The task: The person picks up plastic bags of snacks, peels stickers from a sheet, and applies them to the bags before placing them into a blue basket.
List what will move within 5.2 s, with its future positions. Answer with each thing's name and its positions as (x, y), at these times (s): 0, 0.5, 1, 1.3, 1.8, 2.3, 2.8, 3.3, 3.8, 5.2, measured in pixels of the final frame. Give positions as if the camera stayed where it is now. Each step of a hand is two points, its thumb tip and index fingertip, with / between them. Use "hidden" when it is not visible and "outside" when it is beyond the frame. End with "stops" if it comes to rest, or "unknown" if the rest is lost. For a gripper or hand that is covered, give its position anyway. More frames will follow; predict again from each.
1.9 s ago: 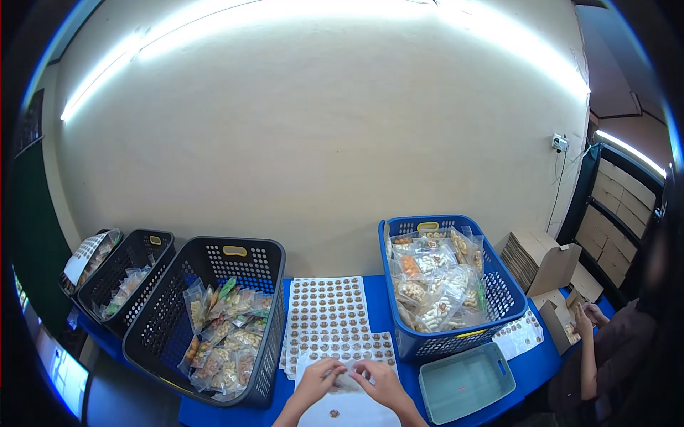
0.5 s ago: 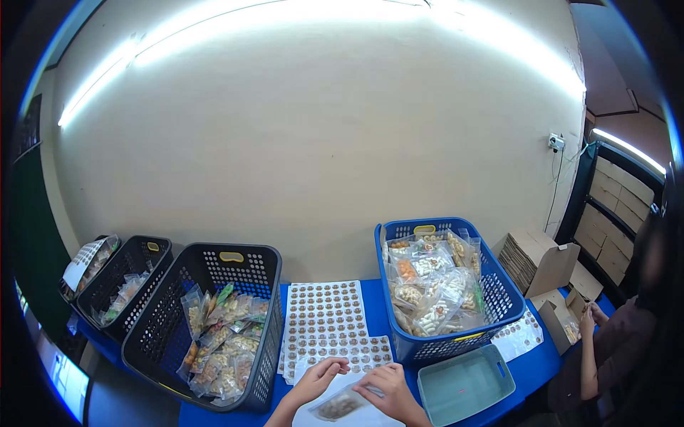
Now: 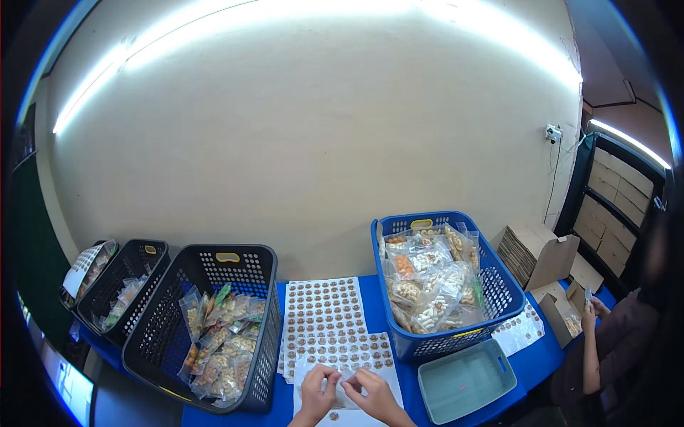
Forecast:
clear bag of white snacks: (342, 393) (300, 364) (348, 356) (333, 359) (342, 363) (343, 365) (347, 371) (352, 371) (342, 373) (435, 291)
left hand: (338, 375)/(335, 376) (264, 327)/(274, 334) (296, 345)/(316, 339) (339, 370)/(342, 364) (342, 376)/(347, 371) (343, 379)/(349, 377) (344, 382)/(345, 376) (348, 380)/(347, 373) (317, 361)/(322, 358) (302, 389)/(310, 383)
right hand: (345, 387)/(354, 387) (358, 389)/(359, 393) (378, 378)/(363, 378) (353, 391)/(347, 391) (359, 392)/(354, 389) (360, 390)/(357, 385) (353, 394)/(356, 380) (356, 379)/(353, 370) (348, 396)/(348, 387) (404, 377)/(403, 380)

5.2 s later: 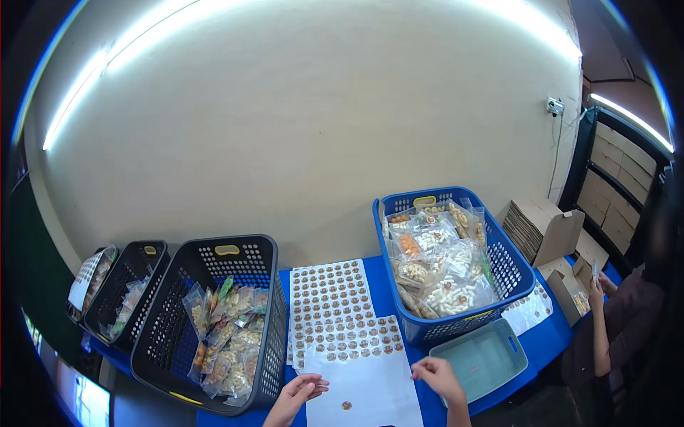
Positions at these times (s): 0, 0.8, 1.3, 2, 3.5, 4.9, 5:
clear bag of yellow curled snacks: hidden hidden hidden (228, 272) (240, 352) stops
left hand: (312, 385)/(319, 378) (242, 291)/(244, 288) (249, 310)/(248, 305) (209, 268)/(208, 265) (238, 360)/(234, 354) stops
right hand: (416, 365)/(415, 369) (421, 358)/(418, 348) (354, 393)/(349, 389) (372, 379)/(371, 372) (355, 381)/(354, 382) (335, 366)/(336, 353) (335, 365)/(336, 352)

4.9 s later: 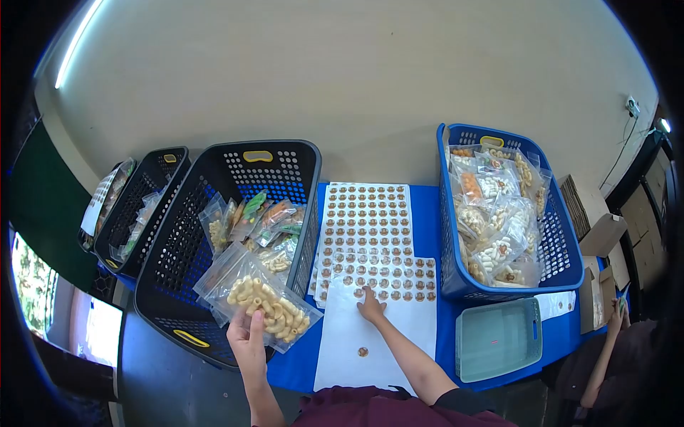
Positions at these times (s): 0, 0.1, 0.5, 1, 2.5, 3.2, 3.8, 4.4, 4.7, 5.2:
clear bag of yellow curled snacks: (260, 299) (260, 299) (261, 298) (260, 302) (262, 301) (263, 301) (265, 302) (269, 304) (265, 301) (387, 311)
small round brown sticker: hidden hidden hidden hidden hidden hidden (359, 295) (356, 296) (387, 301) (484, 369)
left hand: (257, 311)/(256, 300) (256, 312)/(255, 301) (259, 312)/(256, 301) (259, 314)/(257, 302) (260, 314)/(254, 300) (258, 316)/(253, 303) (263, 317)/(258, 306) (265, 316)/(261, 303) (265, 317)/(260, 306) (379, 325)/(380, 311)
right hand: (360, 306)/(364, 290) (360, 304)/(364, 289) (359, 298)/(364, 285) (358, 295)/(364, 282) (362, 309)/(359, 293) (356, 309)/(356, 293) (359, 298)/(363, 288) (355, 296)/(359, 295) (393, 301)/(389, 300) (488, 359)/(489, 356)

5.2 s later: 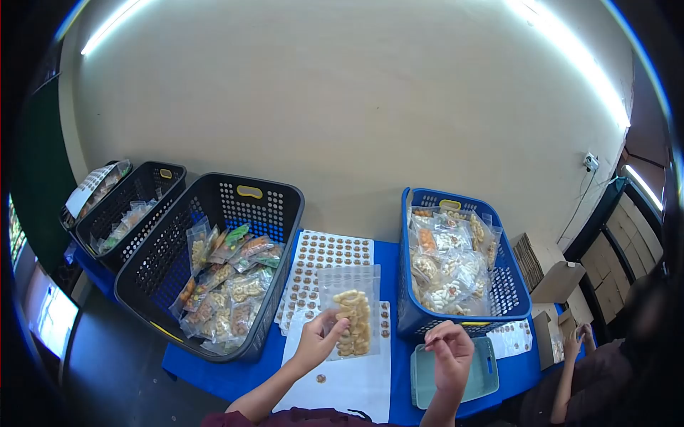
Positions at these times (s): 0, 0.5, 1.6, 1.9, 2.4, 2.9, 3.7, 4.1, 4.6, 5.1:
clear bag of yellow curled snacks: (351, 313) (369, 334) (372, 360) (366, 363) (370, 380) (378, 399) (371, 381) (448, 356) (478, 347) (499, 344)
small round brown sticker: (430, 346) (370, 345) (366, 365) (367, 368) hidden hidden hidden hidden hidden (498, 353)
left hand: (344, 322)/(345, 315) (359, 337)/(362, 332) (364, 371)/(367, 358) (356, 376)/(358, 365) (360, 383)/(363, 383) (369, 400)/(370, 403) (368, 382)/(369, 378) (446, 368)/(444, 358) (473, 349)/(470, 350) (488, 350)/(487, 344)
right hand: (432, 339)/(432, 336) (379, 348)/(388, 334) (370, 362)/(372, 349) (373, 366)/(369, 358) (377, 383)/(372, 382) (384, 398)/(379, 396) (374, 383)/(374, 381) (454, 361)/(448, 359) (485, 357)/(486, 348) (516, 354)/(520, 333)

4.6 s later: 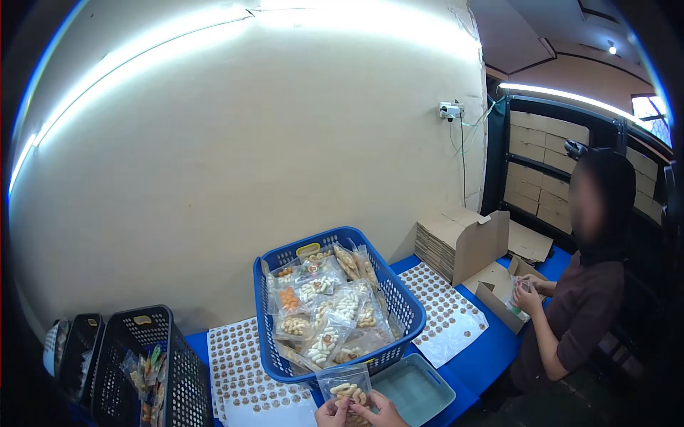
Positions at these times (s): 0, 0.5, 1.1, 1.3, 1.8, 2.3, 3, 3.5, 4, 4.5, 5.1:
clear bag of yellow curled snacks: (348, 396) (359, 392) (335, 418) (331, 418) outside (277, 422) (342, 412) outside outside (276, 421) (335, 397)
small round brown sticker: hidden (359, 402) outside hidden hidden hidden hidden hidden hidden hidden hidden
left hand: (344, 399)/(349, 398) (351, 400)/(354, 392) (294, 404)/(306, 409) (306, 411)/(309, 415) (327, 421)/(326, 426) (238, 407)/(251, 413) (339, 418)/(334, 408) (326, 423)/(332, 421) (299, 418)/(308, 421) (228, 420)/(251, 420) outside/(333, 414)
right hand: (354, 407)/(358, 394) (373, 402)/(375, 375) outside/(335, 424) outside/(353, 415) outside outside (337, 420)/(334, 406) (340, 424)/(344, 418) (344, 422)/(350, 420) (377, 415)/(382, 412) (354, 424)/(352, 410)

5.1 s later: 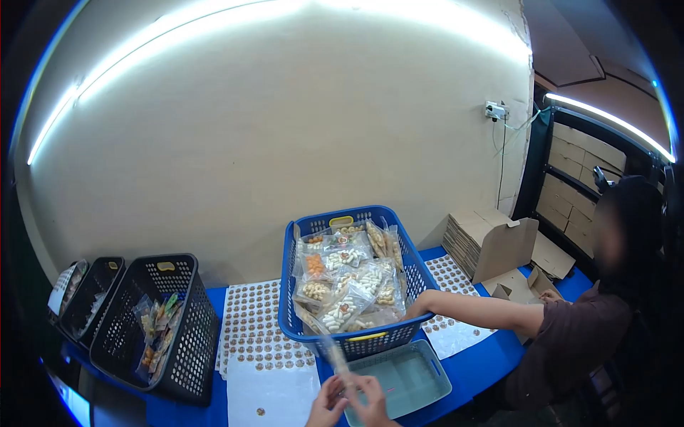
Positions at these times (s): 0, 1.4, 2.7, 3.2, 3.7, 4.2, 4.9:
clear bag of yellow curled snacks: (340, 365) (341, 306) stops
clear bag of orange stick snacks: (173, 307) (173, 307) (173, 307) (173, 307) (160, 290) (146, 267) (181, 361)
left hand: (342, 395)/(335, 379) (197, 391)/(197, 387) (178, 355)/(180, 351) (163, 313)/(162, 310) unknown
right hand: (353, 391)/(355, 377) (329, 389)/(326, 385) (291, 340)/(305, 332) (283, 353)/(288, 335) unknown

